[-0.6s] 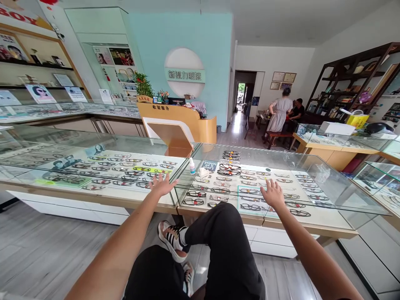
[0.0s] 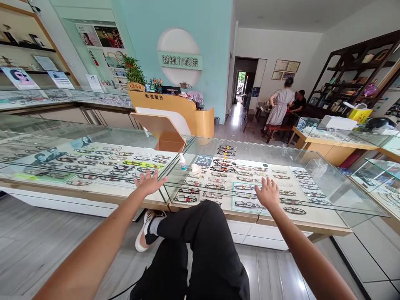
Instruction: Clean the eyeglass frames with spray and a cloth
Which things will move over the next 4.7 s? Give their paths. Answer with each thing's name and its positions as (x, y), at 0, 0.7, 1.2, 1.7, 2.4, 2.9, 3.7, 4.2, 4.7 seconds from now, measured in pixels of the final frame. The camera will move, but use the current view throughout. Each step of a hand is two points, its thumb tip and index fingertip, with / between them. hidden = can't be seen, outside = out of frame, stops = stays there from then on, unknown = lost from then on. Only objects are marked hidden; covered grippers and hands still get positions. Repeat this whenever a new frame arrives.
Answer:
black eyeglass frames: (223, 168) (223, 168) (229, 170) (238, 157) (234, 152) (234, 152) (232, 148) stops
left hand: (168, 176)/(156, 171) (211, 168)/(207, 173) (222, 169)/(222, 172) (239, 157)/(236, 158) (236, 149)/(232, 152) (234, 149)/(232, 153) (231, 146)/(230, 150) (230, 144)/(228, 147) (227, 142)/(225, 145)
right hand: (257, 185)/(263, 178) (258, 186)/(263, 179) (258, 186)/(263, 180) (257, 187)/(262, 180) (258, 186)/(262, 180) (257, 186)/(262, 180) (262, 133)/(262, 140) (230, 148)/(230, 151) (234, 145)/(233, 151)

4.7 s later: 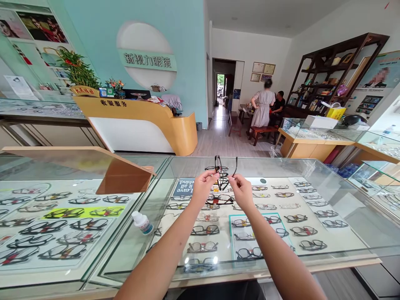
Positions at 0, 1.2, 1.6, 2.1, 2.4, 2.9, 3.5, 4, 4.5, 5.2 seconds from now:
black eyeglass frames: (223, 175) (228, 172) (230, 173) (231, 174) (232, 174) (234, 172) (234, 172) (235, 169) (242, 165) (226, 171)
small spray bottle: (143, 223) (143, 223) (143, 223) (143, 223) (143, 223) (143, 223) (143, 223) (156, 200) (201, 170) (198, 179)
left hand: (220, 174)/(216, 175) (221, 178)/(220, 178) (225, 180)/(224, 179) (227, 183)/(226, 182) (226, 184)/(225, 180) (222, 180)/(222, 184) (152, 209)/(115, 206) (167, 197)/(160, 202) (208, 171)/(205, 169) (194, 166)/(203, 180)
right hand: (230, 177)/(229, 183) (236, 180)/(240, 165) (225, 185)/(226, 174) (223, 187)/(222, 177) (225, 185)/(223, 176) (225, 183)/(224, 175) (229, 182)/(224, 175) (229, 180)/(225, 174) (238, 176)/(233, 171) (227, 173)/(219, 177)

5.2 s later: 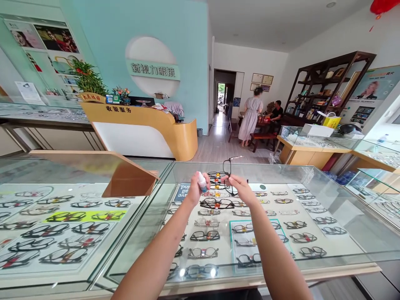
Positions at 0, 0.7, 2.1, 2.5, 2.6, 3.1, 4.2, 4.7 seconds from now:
black eyeglass frames: (229, 176) (216, 180) (227, 173) (230, 172) (230, 173) (231, 173) (232, 172) (235, 170)
small spray bottle: (202, 182) (200, 183) (199, 176) (185, 175) (185, 174) (187, 178) stops
cream cleaning cloth: hidden hidden hidden hidden hidden hidden (188, 221) (214, 172)
left hand: (199, 170)/(207, 184) (197, 170)/(204, 187) (204, 173)/(202, 181) (191, 177)/(187, 174) (191, 177)/(187, 175) (193, 178)/(182, 173) (189, 216)/(178, 214) (213, 173)/(210, 169)
right hand: (229, 178)/(221, 181) (216, 182)/(209, 187) (229, 173)/(221, 176) (232, 172)/(225, 174) (231, 172)/(224, 174) (232, 171)/(225, 173) (233, 172)/(227, 173) (236, 170)/(229, 172)

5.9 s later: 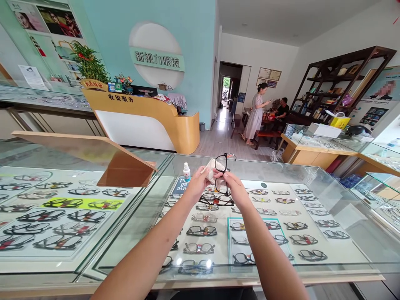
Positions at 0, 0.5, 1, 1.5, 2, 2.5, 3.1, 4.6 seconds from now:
black eyeglass frames: (221, 173) (220, 174) (218, 175) (218, 176) (216, 178) stops
left hand: (212, 168)/(211, 170) (205, 161)/(209, 164) (212, 167)/(211, 166) (213, 168)/(212, 175) (213, 167)/(214, 170) (215, 171)/(212, 174) (216, 171)/(214, 173) (218, 175)/(215, 170)
right hand: (223, 173)/(216, 178) (221, 174)/(214, 180) (219, 176)/(211, 183) (221, 175)/(213, 183) (217, 178)/(209, 186) (214, 180)/(209, 190) stops

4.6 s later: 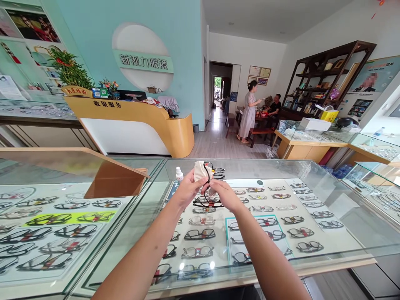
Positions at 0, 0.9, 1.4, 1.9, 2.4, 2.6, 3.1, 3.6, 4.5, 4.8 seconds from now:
left hand: (209, 178)/(207, 172) (206, 174)/(208, 171) (203, 169)/(205, 178) (206, 174)/(205, 176) (207, 176)/(206, 174) (205, 173)/(205, 177) (207, 175)/(208, 173) (204, 171)/(208, 176) (208, 174)/(207, 178) (203, 170)/(208, 176)

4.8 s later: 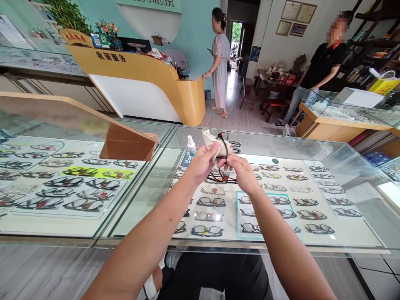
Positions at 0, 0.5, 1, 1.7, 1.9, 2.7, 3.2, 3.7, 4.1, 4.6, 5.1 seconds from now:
black eyeglass frames: (223, 154) (223, 156) (224, 153) (241, 148) (242, 146) (238, 147) (234, 147) (240, 147) (237, 146) stops
cream cleaning cloth: (214, 143) (214, 144) (216, 144) (218, 147) (222, 151) (228, 156) (228, 154) (232, 157) (229, 155) (226, 155) (230, 156)
left hand: (221, 143)/(225, 150) (227, 147)/(221, 150) (229, 151)/(224, 144) (220, 141)/(224, 146) (227, 148)/(232, 151) (233, 152)/(238, 150) (236, 153)/(236, 162) (241, 165)/(242, 155) (241, 159)/(237, 153) (233, 152)/(237, 157) (242, 163)/(239, 152)
right hand: (227, 158)/(219, 170) (226, 159)/(218, 171) (227, 158)/(220, 169) (246, 149)/(234, 156) (249, 147)/(237, 152) (241, 148)/(229, 152) (236, 150)/(224, 150) (242, 147)/(231, 144) (238, 148)/(226, 146) (239, 148)/(228, 146) (239, 147)/(232, 150)

